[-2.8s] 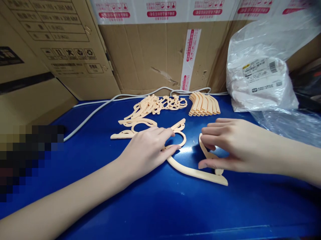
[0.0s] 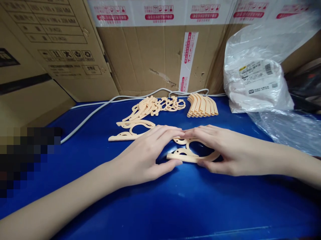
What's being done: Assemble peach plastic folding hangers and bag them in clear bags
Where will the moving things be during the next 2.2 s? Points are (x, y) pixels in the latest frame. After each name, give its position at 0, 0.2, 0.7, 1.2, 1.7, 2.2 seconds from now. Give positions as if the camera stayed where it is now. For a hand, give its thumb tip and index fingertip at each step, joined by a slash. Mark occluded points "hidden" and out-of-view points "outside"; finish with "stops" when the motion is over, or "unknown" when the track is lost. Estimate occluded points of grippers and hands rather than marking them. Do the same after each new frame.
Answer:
peach plastic folding hanger: (193, 149) (195, 149) (183, 141) (188, 143) (186, 146) (168, 123)
left hand: (178, 160)/(185, 137) (183, 168)/(183, 135) (175, 157)/(179, 127) (179, 161)/(182, 128) (183, 167)/(183, 129) (165, 140)/(168, 108)
right hand: (201, 162)/(183, 139) (199, 164)/(187, 136) (194, 147)/(188, 133) (192, 136)/(201, 144) (190, 139)/(197, 146) (197, 114)/(189, 132)

